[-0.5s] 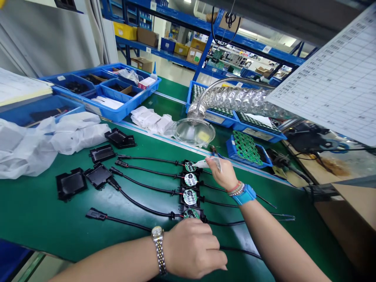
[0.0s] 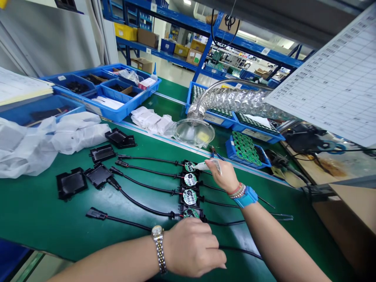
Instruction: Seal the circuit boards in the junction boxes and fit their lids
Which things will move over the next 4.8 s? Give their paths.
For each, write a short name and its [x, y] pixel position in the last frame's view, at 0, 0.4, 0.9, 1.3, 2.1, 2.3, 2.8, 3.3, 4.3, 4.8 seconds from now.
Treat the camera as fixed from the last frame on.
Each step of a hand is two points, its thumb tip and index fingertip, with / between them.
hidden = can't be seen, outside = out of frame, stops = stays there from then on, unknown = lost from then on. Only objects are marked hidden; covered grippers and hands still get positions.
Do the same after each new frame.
white sealant tube: [208, 165] [208, 169] [202, 161] [199, 161] [203, 166] [204, 167] [211, 179] [212, 183] [202, 178] [207, 184]
right hand: [207, 160]/[205, 168] [206, 165]/[207, 171] [200, 157]/[200, 163] [195, 157]/[198, 164] [196, 162]/[202, 170] [197, 163]/[203, 171] [207, 175]/[209, 182] [206, 180]/[210, 187] [198, 175]/[201, 181] [201, 180]/[206, 187]

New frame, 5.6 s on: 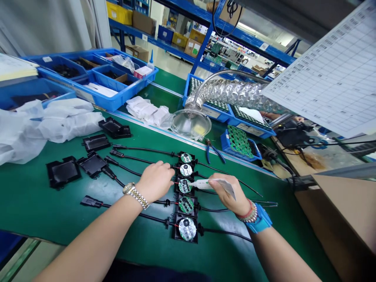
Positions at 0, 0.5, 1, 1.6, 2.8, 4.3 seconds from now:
white sealant tube: [211, 184] [209, 187] [212, 196] [202, 185] [208, 199] [215, 209]
left hand: [172, 181]/[171, 178] [173, 184]/[174, 183] [173, 184]/[172, 184] [174, 183]/[172, 184] [173, 182]/[173, 182] [175, 203]/[173, 206]
right hand: [211, 179]/[213, 190] [206, 183]/[208, 193] [206, 193]/[209, 199] [198, 183]/[199, 189] [203, 198]/[207, 202] [213, 205]/[215, 216]

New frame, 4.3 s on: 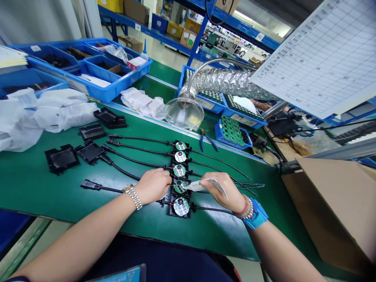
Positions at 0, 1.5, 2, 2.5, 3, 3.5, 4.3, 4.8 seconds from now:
white sealant tube: [204, 185] [201, 185] [204, 194] [211, 209] [211, 216] [214, 217] [202, 215] [208, 232]
right hand: [201, 181]/[205, 192] [195, 181]/[199, 192] [197, 192]/[202, 199] [205, 207]/[208, 213] [203, 217]/[210, 221] [206, 217]/[211, 220] [194, 216]/[201, 216] [196, 234]/[205, 229]

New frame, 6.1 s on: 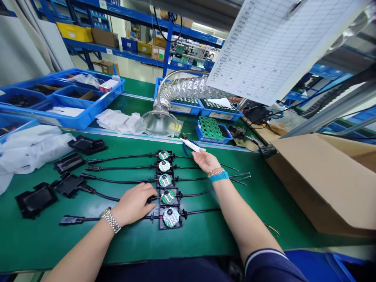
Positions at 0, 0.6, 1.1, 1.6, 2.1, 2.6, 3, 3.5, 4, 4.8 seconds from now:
black junction box with circuit board and cables: [171, 218] [172, 219] [177, 225] [176, 222] [173, 221] [172, 220] [172, 221] [173, 219] [172, 221] [170, 222]
left hand: [155, 202]/[157, 196] [151, 224]/[156, 214] [159, 234]/[164, 221] [164, 219]/[165, 219] [167, 238]/[172, 230] [166, 237]/[172, 229] [166, 237]/[172, 228] [165, 235]/[174, 227] [166, 235]/[173, 229] [166, 237]/[171, 231]
right hand: [199, 148]/[196, 147] [189, 216]/[184, 213] [199, 218]/[193, 218] [202, 237]/[190, 230] [193, 241]/[185, 234] [195, 232]/[180, 225] [187, 228]/[180, 223] [191, 218]/[188, 222] [187, 220]/[188, 223] [175, 234]/[170, 223]

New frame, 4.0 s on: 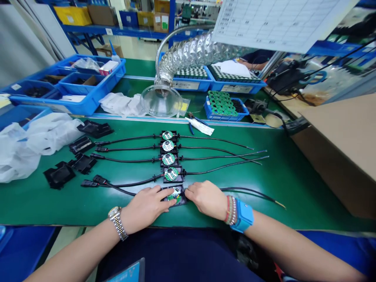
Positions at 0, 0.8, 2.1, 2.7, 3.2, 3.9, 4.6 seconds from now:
black junction box with circuit board and cables: [174, 196] [171, 196] [173, 198] [172, 197] [174, 198] [173, 211] [173, 211]
left hand: [168, 208]/[176, 203] [168, 210]/[173, 204] [157, 199]/[159, 201] [158, 200]/[157, 203] [172, 211]/[176, 197] [169, 214]/[173, 194] [167, 176]/[168, 179]
right hand: [190, 196]/[190, 199] [176, 207]/[172, 197] [175, 208]/[171, 199] [173, 208]/[166, 197] [190, 198]/[184, 197] [194, 194]/[187, 188] [202, 177]/[195, 176]

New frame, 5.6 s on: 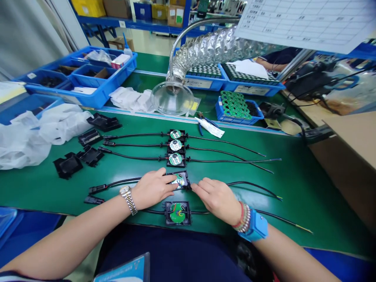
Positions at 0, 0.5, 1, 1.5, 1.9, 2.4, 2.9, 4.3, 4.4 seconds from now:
left hand: [175, 194]/[178, 186] [174, 193]/[177, 187] [174, 193]/[178, 186] [172, 193]/[175, 187] [161, 175]/[162, 175] [166, 181]/[166, 183] [162, 181]/[163, 185] [165, 182]/[165, 181] [165, 182]/[165, 181]
right hand: [197, 189]/[192, 188] [197, 180]/[195, 183] [191, 185]/[185, 178] [180, 190]/[177, 181] [181, 190]/[175, 183] [181, 190]/[175, 183] [177, 190]/[171, 181] [194, 185]/[188, 176] [194, 184]/[189, 180]

